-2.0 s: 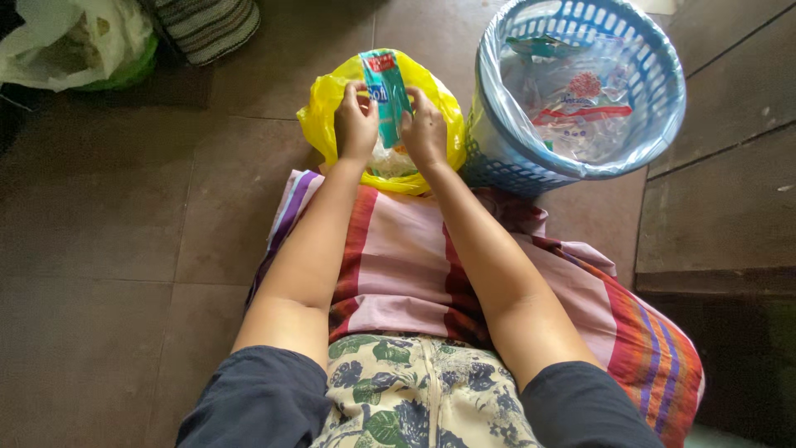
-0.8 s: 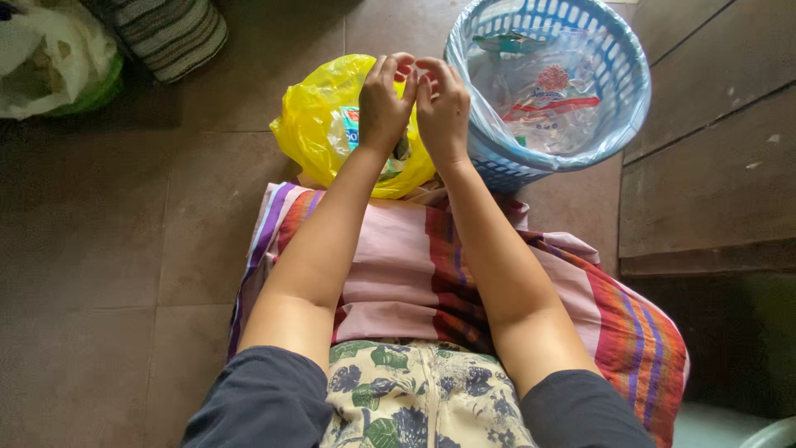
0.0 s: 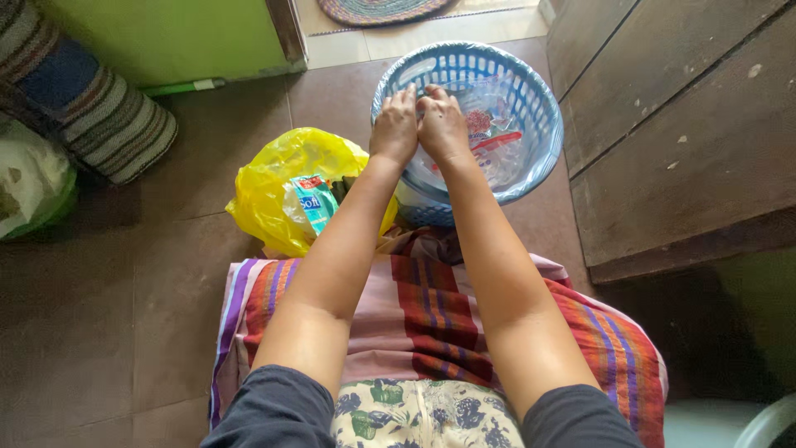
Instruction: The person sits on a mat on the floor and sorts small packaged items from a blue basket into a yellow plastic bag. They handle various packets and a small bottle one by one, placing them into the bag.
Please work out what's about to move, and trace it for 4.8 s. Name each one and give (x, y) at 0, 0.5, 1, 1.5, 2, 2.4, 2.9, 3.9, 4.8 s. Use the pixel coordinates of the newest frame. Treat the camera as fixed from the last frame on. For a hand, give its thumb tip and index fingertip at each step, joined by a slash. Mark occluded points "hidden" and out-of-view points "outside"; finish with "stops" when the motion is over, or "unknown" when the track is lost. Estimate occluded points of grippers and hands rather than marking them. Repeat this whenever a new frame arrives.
dark green SoSoft sachet: (424, 97) (428, 93) (428, 97) (435, 110) (420, 110) (345, 132) (308, 172) (319, 190) (326, 187)
left hand: (415, 114)/(411, 86) (416, 107)/(420, 90) (421, 107)/(425, 96) (434, 127)/(433, 120) (433, 147)/(419, 131) (345, 152)/(333, 132) (310, 187)/(297, 164) (327, 209)/(324, 200) (330, 199)/(320, 186)
right hand: (422, 111)/(417, 105) (422, 108)/(417, 108) (432, 105)/(430, 99) (446, 108)/(455, 103) (446, 135)/(454, 107) (375, 153)/(368, 137) (327, 192)/(325, 176) (334, 222)/(327, 207) (336, 198)/(325, 185)

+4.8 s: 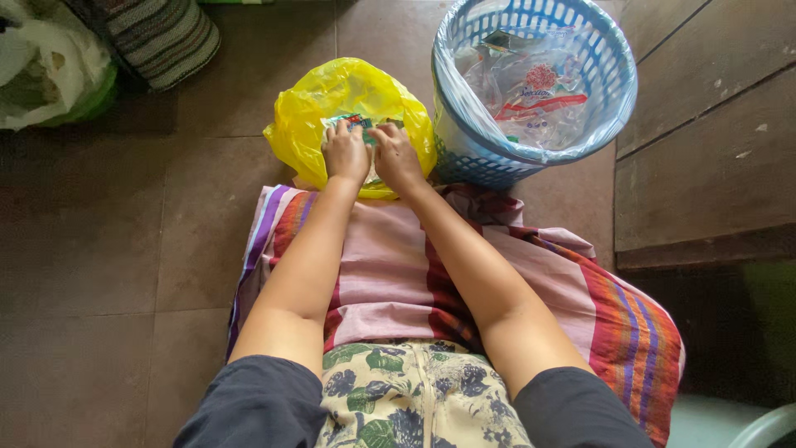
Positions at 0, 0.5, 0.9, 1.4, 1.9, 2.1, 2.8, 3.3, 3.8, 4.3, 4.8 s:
dark green SoSoft sachet: (366, 133) (379, 146) stops
clear plastic bag with red print: (540, 97) (540, 97) (540, 97) (558, 86) (557, 78) (559, 71) (551, 68) (550, 68) (535, 61) (530, 45) (528, 56)
left hand: (368, 147)/(359, 132) (485, 77)/(485, 57) (517, 89)/(510, 67) (515, 89)/(522, 64) (512, 77)/(522, 62) (514, 70)/(526, 52) (559, 105)/(562, 29) (550, 123)/(561, 43) (535, 65)/(527, 51) (527, 43)/(522, 16) (509, 57)/(533, 35)
right hand: (377, 147)/(367, 131) (500, 67)/(493, 51) (526, 88)/(524, 78) (516, 103)/(511, 83) (509, 102)/(506, 94) (519, 88)/(515, 84) (565, 65)/(579, 54) (567, 65)/(583, 53) (568, 52)/(573, 65) (554, 51)/(590, 26) (527, 72)/(573, 19)

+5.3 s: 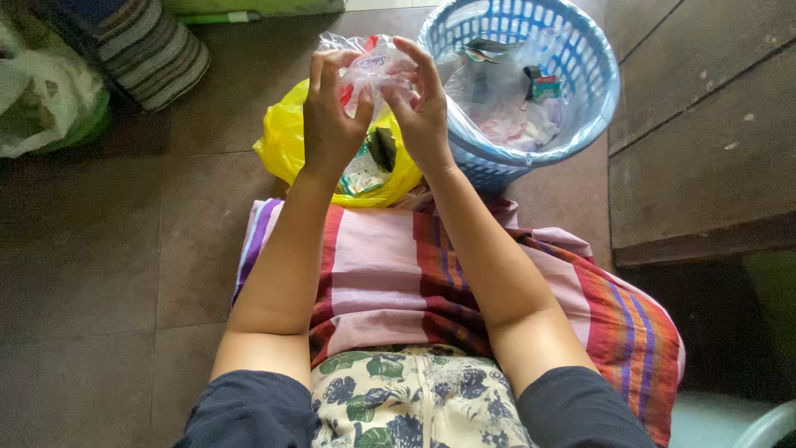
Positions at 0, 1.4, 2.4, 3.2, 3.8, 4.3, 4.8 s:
clear plastic bag with red print: (372, 72) (351, 148) (355, 134) (355, 139) (349, 118) (357, 145) (357, 145)
left hand: (366, 86)/(354, 51) (355, 172)/(366, 161) (363, 153)/(361, 134) (331, 152)/(324, 126) (336, 137)/(336, 118) (438, 68)/(446, 46) (527, 84)/(532, 71)
right hand: (380, 92)/(399, 42) (385, 134)/(392, 113) (376, 149)/(371, 125) (345, 170)/(334, 154) (347, 152)/(335, 141) (442, 98)/(435, 89) (543, 86)/(537, 78)

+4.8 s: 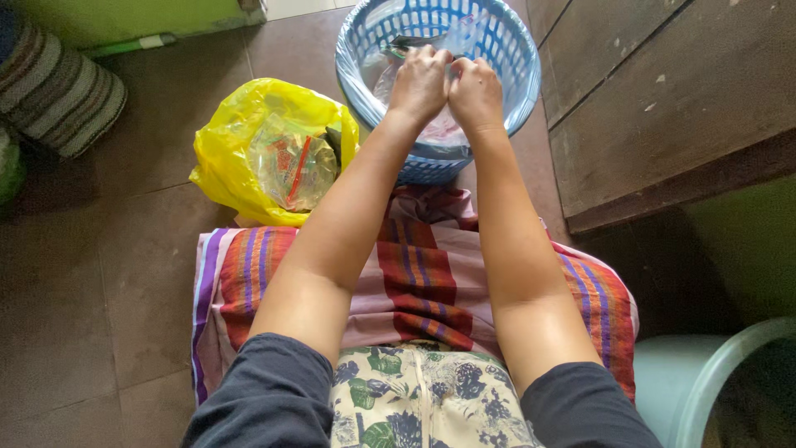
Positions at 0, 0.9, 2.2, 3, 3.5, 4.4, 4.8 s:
white plastic carrier bag: (443, 122) (445, 113) (448, 83) (442, 75) (434, 79) (447, 66) (432, 55)
left hand: (445, 73)/(447, 61) (431, 96)/(435, 65) (449, 79)/(436, 61) (434, 63)/(425, 49) (427, 52)/(418, 49) (430, 73)/(420, 51) (416, 43)/(409, 41)
right hand: (459, 73)/(453, 67) (451, 126)/(446, 125) (469, 65)/(469, 68) (440, 80)/(449, 40) (426, 93)/(439, 50) (472, 39)/(466, 34) (429, 69)/(456, 33)

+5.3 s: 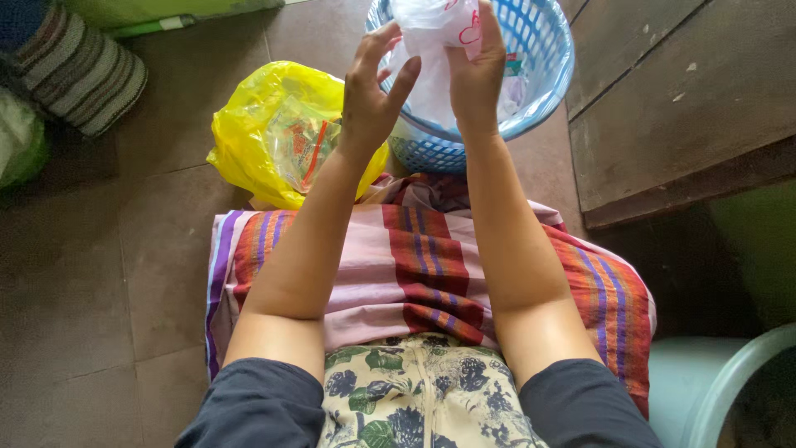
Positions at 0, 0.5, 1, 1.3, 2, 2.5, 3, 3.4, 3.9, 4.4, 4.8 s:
white plastic carrier bag: (434, 35) (283, 94) (286, 125) (293, 139) (295, 136) (307, 135) stops
small green-edged foil packet: (429, 32) (429, 32) (429, 32) (429, 32) (429, 32) (429, 32) (429, 32) (429, 32) (429, 32) (429, 32) (447, 27)
left hand: (418, 63)/(397, 25) (262, 108)/(253, 86) (307, 160)/(299, 136) (309, 172)/(313, 153) (313, 172)/(312, 158) (319, 118)/(303, 100) (436, 59)/(445, 42) (430, 73)/(437, 56) (434, 61)/(434, 46) (435, 59)/(424, 39) (432, 62)/(434, 46)
right hand: (447, 43)/outside (319, 111)/(316, 83) (309, 155)/(309, 118) (315, 164)/(317, 151) (319, 162)/(319, 149) (355, 80)/(346, 58) (488, 54)/(480, 47) (460, 92)/(449, 57) (452, 72)/(435, 43) (441, 80)/(432, 48) (443, 65)/(435, 49)

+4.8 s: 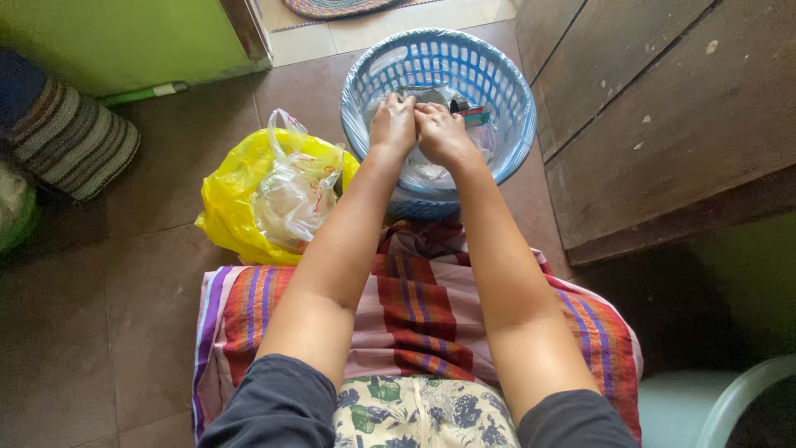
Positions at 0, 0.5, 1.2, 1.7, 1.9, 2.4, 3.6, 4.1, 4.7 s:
small green-edged foil packet: (420, 97) (423, 107) (317, 138) (279, 177) (272, 188) (283, 201) (288, 211) stops
left hand: (410, 122)/(411, 108) (409, 100)/(407, 95) (307, 136)/(297, 141) (266, 175)/(263, 180) (262, 182)/(257, 188) (287, 210)/(279, 202) (423, 132)/(426, 109) (442, 181)/(429, 127) (434, 173)/(426, 125)
right hand: (420, 126)/(412, 111) (437, 116)/(453, 98) (341, 143)/(343, 139) (297, 179)/(302, 166) (294, 194)/(288, 176) (309, 237)/(294, 215) (449, 139)/(446, 127) (437, 182)/(459, 131) (454, 174)/(456, 169)

